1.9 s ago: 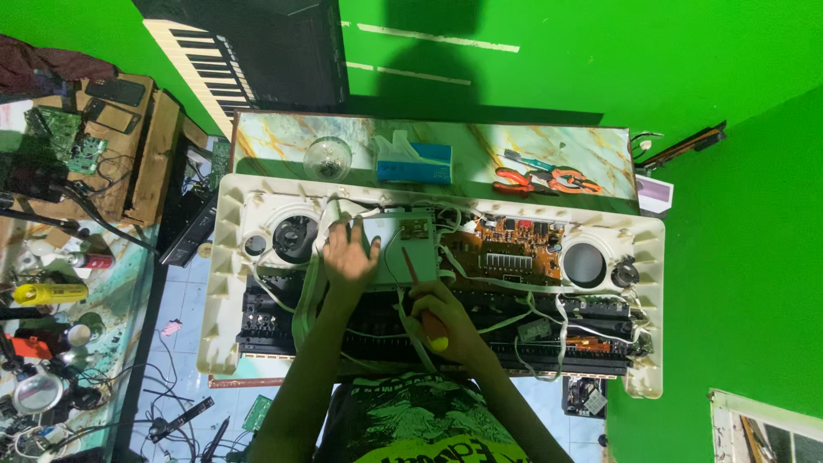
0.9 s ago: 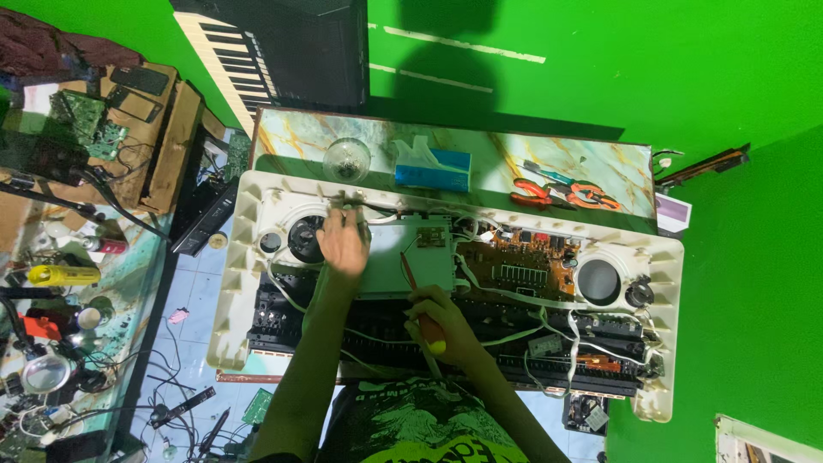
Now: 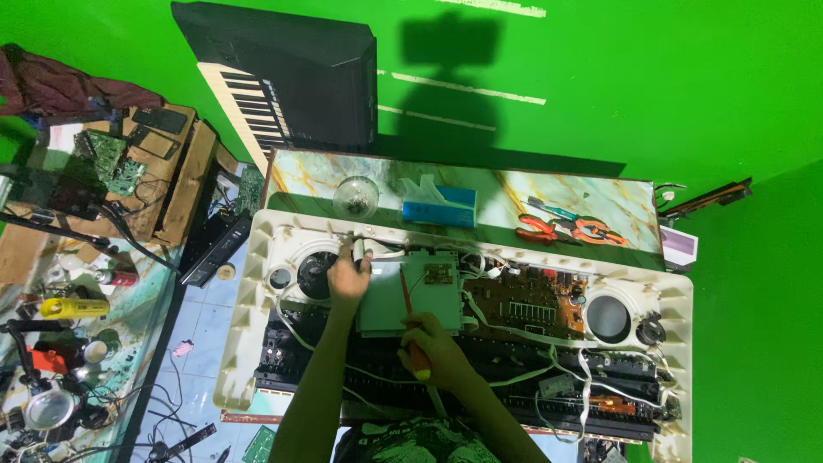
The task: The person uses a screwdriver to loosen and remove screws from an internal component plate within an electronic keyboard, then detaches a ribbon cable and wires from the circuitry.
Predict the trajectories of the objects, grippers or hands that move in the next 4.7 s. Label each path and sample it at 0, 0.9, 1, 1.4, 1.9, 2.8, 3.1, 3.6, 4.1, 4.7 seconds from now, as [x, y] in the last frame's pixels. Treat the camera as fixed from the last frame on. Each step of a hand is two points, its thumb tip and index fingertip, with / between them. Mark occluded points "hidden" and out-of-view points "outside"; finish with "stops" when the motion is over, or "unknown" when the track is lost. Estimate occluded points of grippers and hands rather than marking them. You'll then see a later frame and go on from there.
red screwdriver with yellow cap: [417, 355] [418, 350] [418, 349] [419, 346] [425, 318] [407, 350] [407, 348] [408, 354] [413, 373] [417, 391]
wide white ribbon cable: [359, 248] [362, 265] [363, 264] [362, 264] [369, 270] [363, 264] [358, 263] [358, 271] stops
left hand: [370, 255]/[353, 240] [370, 270]/[368, 254] [369, 267]/[366, 255] [370, 261]/[363, 253] [375, 278]/[372, 259] [378, 264]/[369, 258] [374, 268]/[365, 257] [364, 282]/[357, 264] [355, 288]/[358, 270] [367, 286]/[357, 261]
right hand: [402, 358]/[407, 343] [402, 347]/[403, 333] [402, 348]/[405, 334] [404, 342]/[409, 326] [409, 311]/[411, 303] [390, 340]/[392, 329] [390, 339]/[393, 330] [390, 346]/[393, 337] [391, 374]/[395, 365] [398, 386]/[401, 377]

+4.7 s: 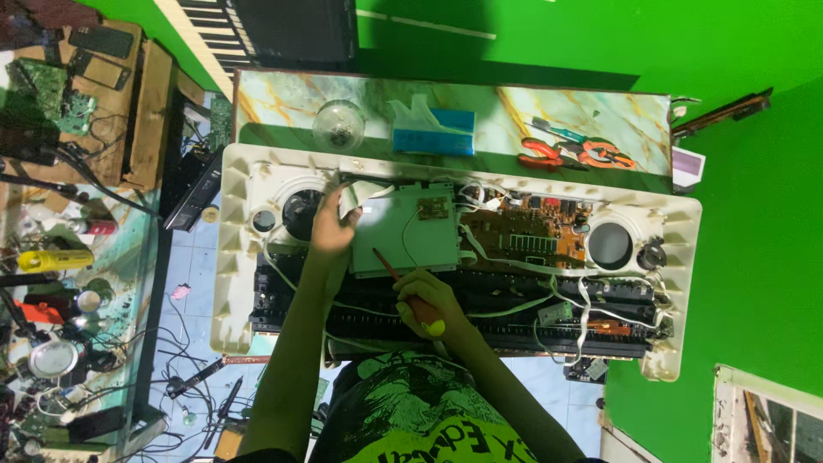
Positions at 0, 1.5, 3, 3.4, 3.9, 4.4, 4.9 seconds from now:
red screwdriver with yellow cap: [420, 309] [397, 277] [389, 233] [382, 229] [366, 219] [331, 204] [344, 193]
left hand: [359, 210]/[346, 183] [349, 196]/[340, 195] [352, 205]/[352, 211] [352, 204]/[351, 210] [351, 208]/[351, 214] stops
right hand: [400, 306]/[404, 297] [380, 282]/[384, 258] [377, 239]/[391, 224] [371, 236]/[384, 222] [353, 225]/[370, 214] [312, 208]/[338, 191] [338, 187]/[349, 176]

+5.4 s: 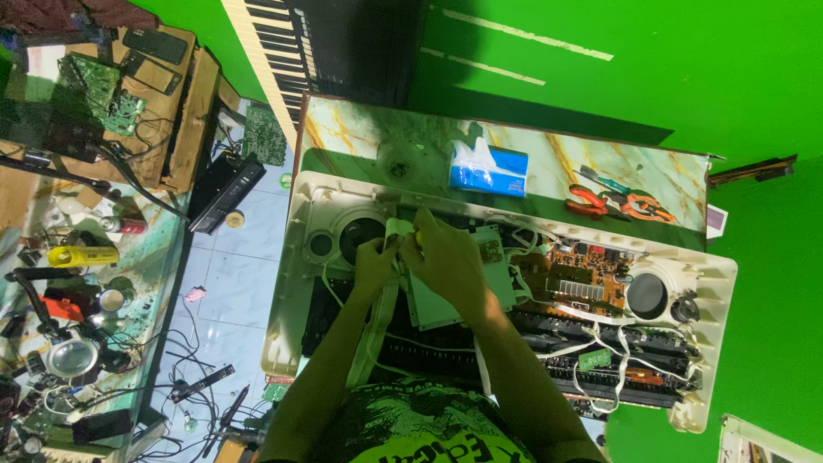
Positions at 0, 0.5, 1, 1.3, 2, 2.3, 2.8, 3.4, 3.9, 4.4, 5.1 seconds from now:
right hand: [404, 238]/[421, 232] [403, 242]/[410, 230] [397, 228]/[416, 216] [401, 235]/[416, 218] [400, 240]/[414, 217] [404, 234]/[407, 207] [408, 236]/[403, 214] [401, 232]/[402, 199] [398, 226]/[396, 210] [403, 236]/[395, 215] [412, 232]/[413, 216]

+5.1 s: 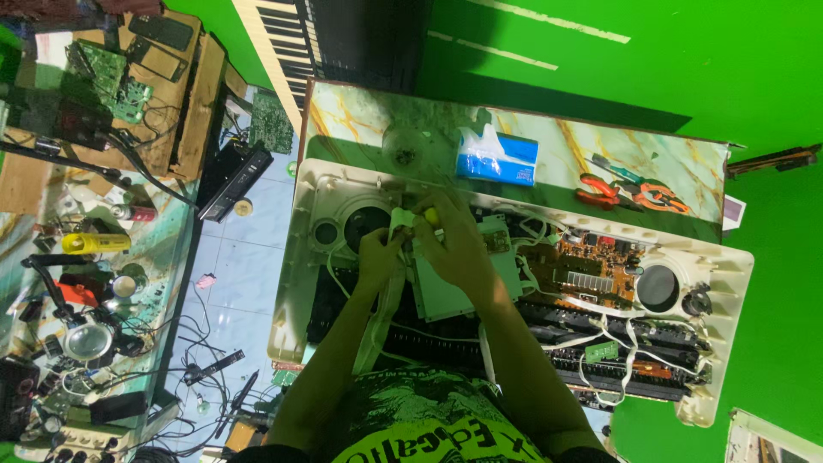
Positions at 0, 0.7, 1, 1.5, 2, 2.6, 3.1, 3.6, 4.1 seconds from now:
right hand: [419, 222]/[421, 205] [404, 238]/[409, 225] [418, 220]/[434, 187] [419, 219]/[432, 192] [415, 223]/[410, 190] [412, 224]/[411, 188] [408, 221]/[413, 192] [420, 233]/[417, 212] [434, 220]/[426, 198]

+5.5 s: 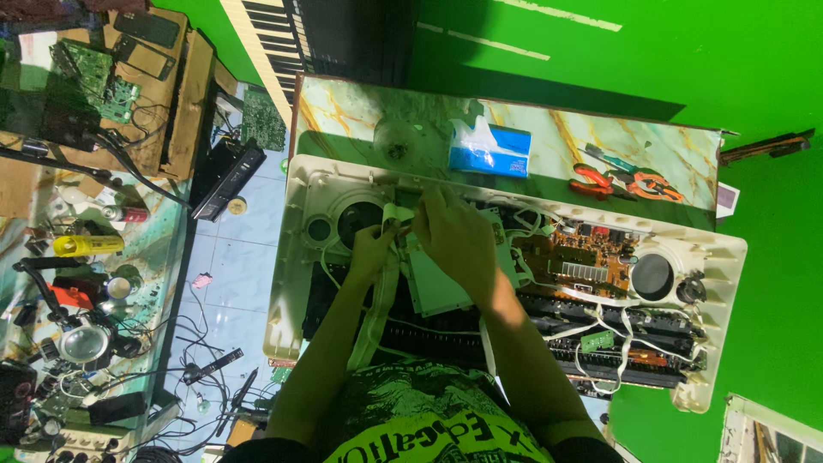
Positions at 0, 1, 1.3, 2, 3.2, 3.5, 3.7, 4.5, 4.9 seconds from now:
right hand: [418, 206]/[429, 201] [415, 216]/[420, 199] [422, 217]/[415, 197] [402, 222]/[407, 199] [412, 214]/[429, 205] [420, 216]/[429, 205] [420, 227]/[423, 212] [405, 225]/[409, 216] [406, 229]/[413, 215]

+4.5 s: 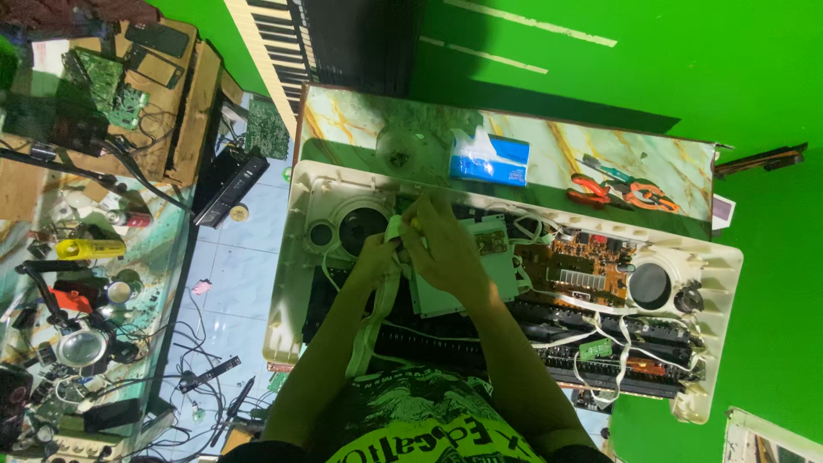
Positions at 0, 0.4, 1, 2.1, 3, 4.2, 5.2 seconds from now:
right hand: [405, 229]/[410, 221] [406, 234]/[413, 220] [419, 246]/[417, 234] [419, 231]/[433, 219] [418, 226]/[413, 211] [418, 214]/[412, 197] [411, 220]/[421, 194]

